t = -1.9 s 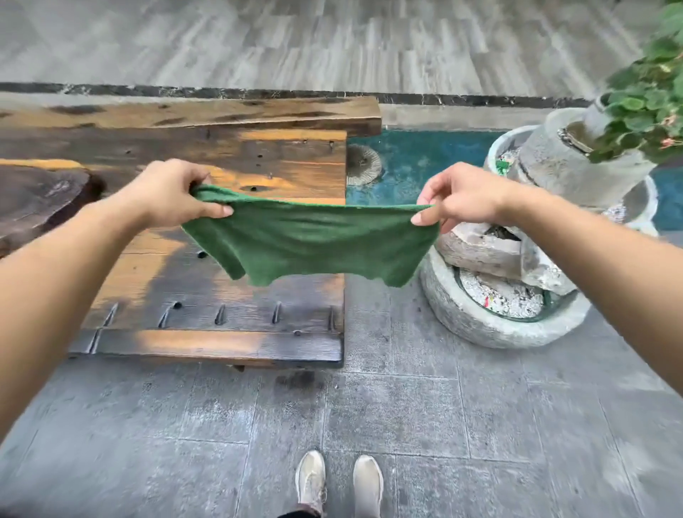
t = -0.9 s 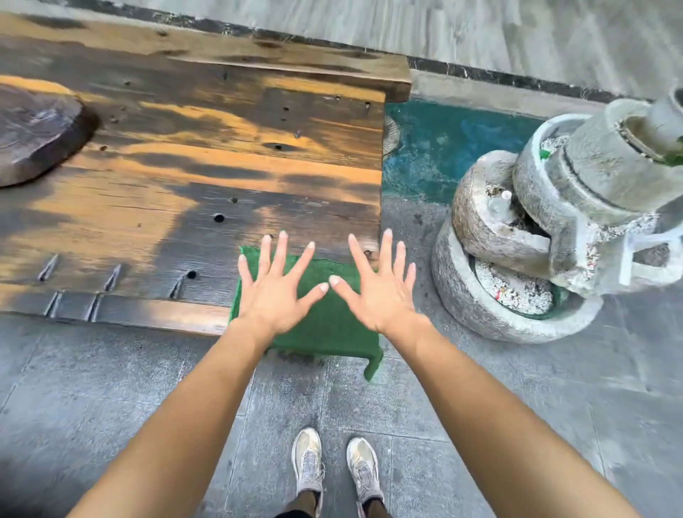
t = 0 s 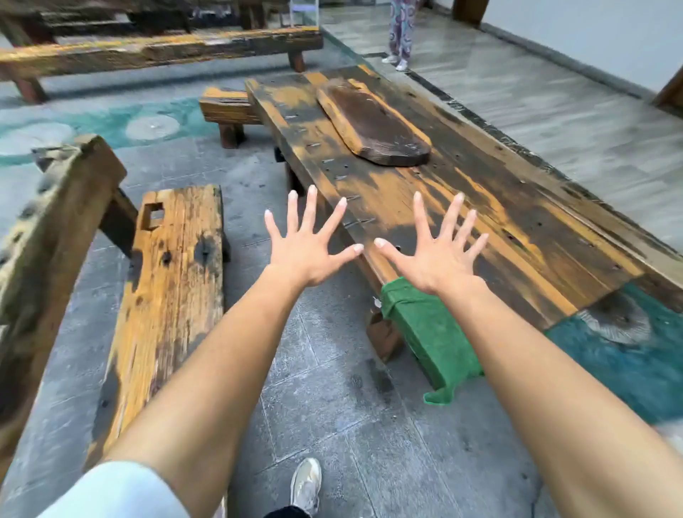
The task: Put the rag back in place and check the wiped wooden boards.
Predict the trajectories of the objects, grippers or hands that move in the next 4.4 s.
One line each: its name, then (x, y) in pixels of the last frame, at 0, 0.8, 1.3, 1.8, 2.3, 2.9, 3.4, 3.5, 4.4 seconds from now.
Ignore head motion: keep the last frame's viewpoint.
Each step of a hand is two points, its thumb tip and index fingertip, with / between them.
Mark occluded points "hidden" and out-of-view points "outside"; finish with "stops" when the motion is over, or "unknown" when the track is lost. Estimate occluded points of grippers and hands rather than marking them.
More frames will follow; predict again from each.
long wooden bench with backrest: (149, 294) (149, 294) (149, 294) (149, 294) (149, 294) outside outside outside outside
left hand: (361, 244)/(341, 198) outside outside outside outside outside outside outside outside
right hand: (378, 238)/(420, 194) outside outside outside outside outside outside outside outside

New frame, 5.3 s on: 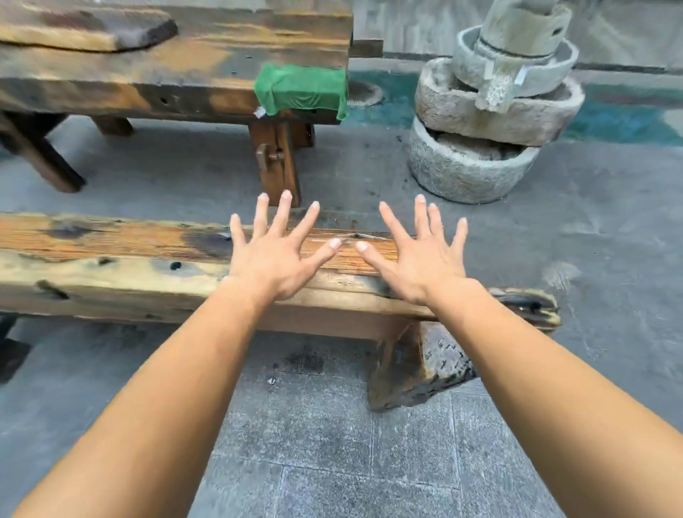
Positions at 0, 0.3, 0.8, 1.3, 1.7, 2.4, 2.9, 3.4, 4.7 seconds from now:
left hand: (336, 239)/(316, 199) (172, 174)/(147, 122) outside outside outside outside outside outside outside
right hand: (361, 242)/(384, 201) (203, 187)/(266, 130) outside outside outside outside outside outside outside

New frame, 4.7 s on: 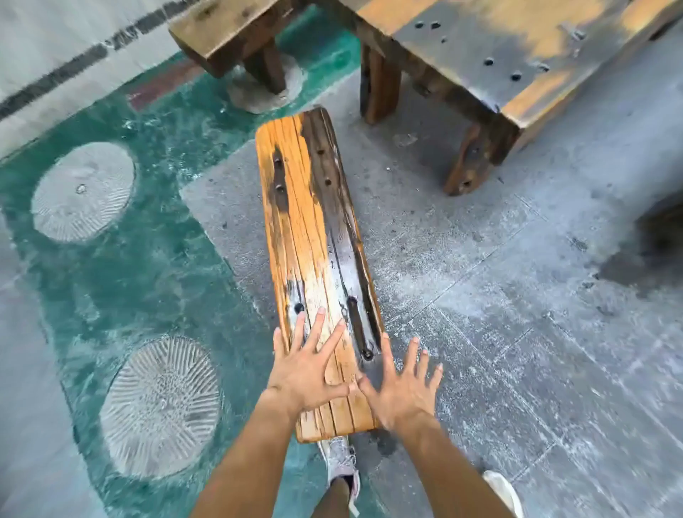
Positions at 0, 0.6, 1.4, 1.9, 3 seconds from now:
short orange wooden bench: (318, 267) (318, 267) (337, 259) (324, 275) (385, 261)
left hand: (353, 387)/(336, 321) (300, 389)/(351, 348) (289, 371)/(342, 350) (287, 374)/(318, 367) (387, 371)/(424, 349)
right hand: (362, 369)/(394, 333) (321, 391)/(366, 370) (273, 389)/(330, 381) (291, 404)/(319, 393) (403, 399)/(432, 371)

